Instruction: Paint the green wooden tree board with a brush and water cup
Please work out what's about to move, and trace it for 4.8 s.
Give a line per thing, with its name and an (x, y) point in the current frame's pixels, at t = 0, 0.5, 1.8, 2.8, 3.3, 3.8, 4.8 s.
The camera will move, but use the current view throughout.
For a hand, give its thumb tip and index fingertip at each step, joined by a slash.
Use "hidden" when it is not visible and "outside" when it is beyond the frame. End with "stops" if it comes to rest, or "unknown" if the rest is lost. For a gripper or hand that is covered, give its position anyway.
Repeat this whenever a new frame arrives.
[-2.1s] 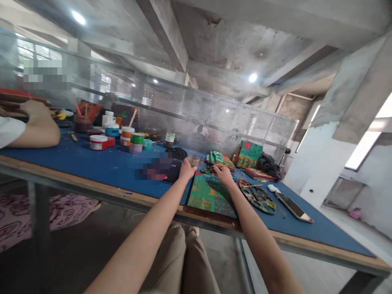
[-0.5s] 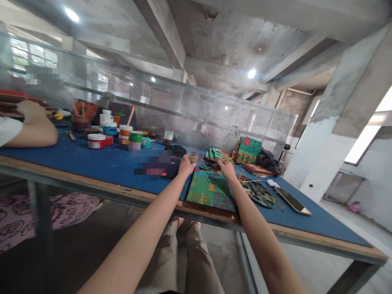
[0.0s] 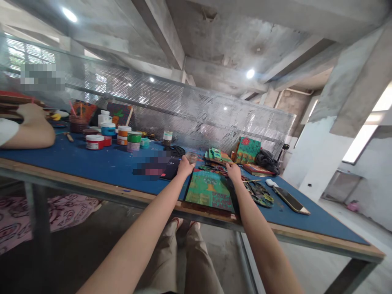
thin yellow paintbrush: (225, 165) (226, 165) (218, 163) (216, 164) (219, 164) (224, 161) hidden
right hand: (226, 162)/(225, 163) (225, 165)/(227, 163) (216, 161)/(213, 165) (215, 162)/(213, 166) (217, 162)/(215, 166) (222, 160)/(221, 161) unknown

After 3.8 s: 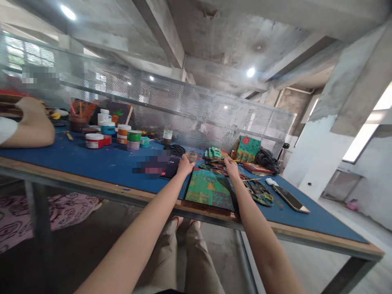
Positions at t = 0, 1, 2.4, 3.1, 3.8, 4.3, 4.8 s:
thin yellow paintbrush: (224, 160) hidden (211, 164) (211, 164) (213, 163) (228, 164) (227, 165)

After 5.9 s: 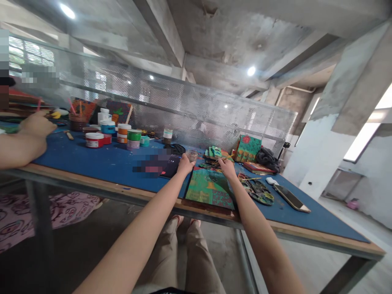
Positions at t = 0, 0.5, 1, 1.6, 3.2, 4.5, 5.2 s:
thin yellow paintbrush: (219, 161) (214, 162) (213, 162) (214, 163) hidden (227, 164) (220, 158)

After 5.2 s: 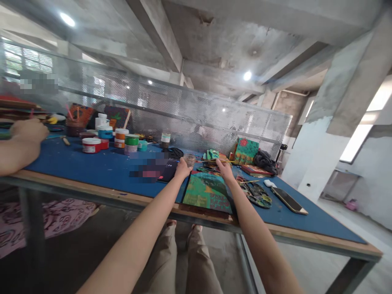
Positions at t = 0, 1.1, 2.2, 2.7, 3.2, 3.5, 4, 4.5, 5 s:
thin yellow paintbrush: (217, 162) (211, 166) (209, 166) (211, 165) (211, 165) (211, 165) (212, 166) (219, 160) (227, 153)
left hand: (192, 168)/(186, 160) (196, 161)/(182, 150) (194, 156)/(192, 164) (189, 155)/(189, 164) unknown
right hand: (216, 160)/(211, 162) (213, 163)/(209, 166) (209, 165)/(206, 167) (212, 164)/(209, 169) stops

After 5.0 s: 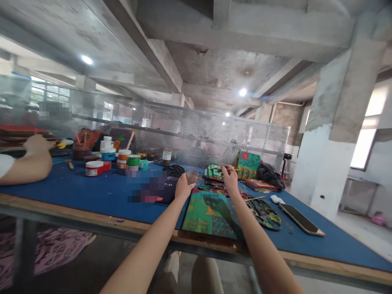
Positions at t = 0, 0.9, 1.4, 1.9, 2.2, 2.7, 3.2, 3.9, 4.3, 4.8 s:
thin yellow paintbrush: (229, 169) (201, 169) (203, 167) (203, 169) (205, 169) (203, 169) (202, 167) (205, 171) (212, 165) (216, 168)
right hand: (223, 168)/(219, 169) (194, 172)/(196, 170) (195, 172)/(197, 170) (196, 173)/(198, 171) (201, 174)/(199, 176) (200, 173)/(199, 176) (200, 168)/(199, 172) (204, 172)/(201, 174) (210, 163)/(209, 167) (216, 165)/(216, 167)

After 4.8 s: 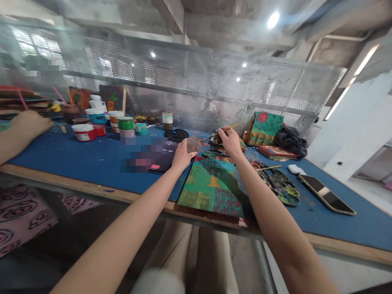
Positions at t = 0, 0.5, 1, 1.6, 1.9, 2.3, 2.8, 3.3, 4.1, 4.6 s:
thin yellow paintbrush: (220, 132) (254, 137) (257, 143) (244, 152) (238, 155) stops
right hand: (220, 128)/(220, 132) (246, 134)/(249, 139) (249, 141)/(252, 146) (240, 149)/(239, 153) (235, 152)/(235, 156) stops

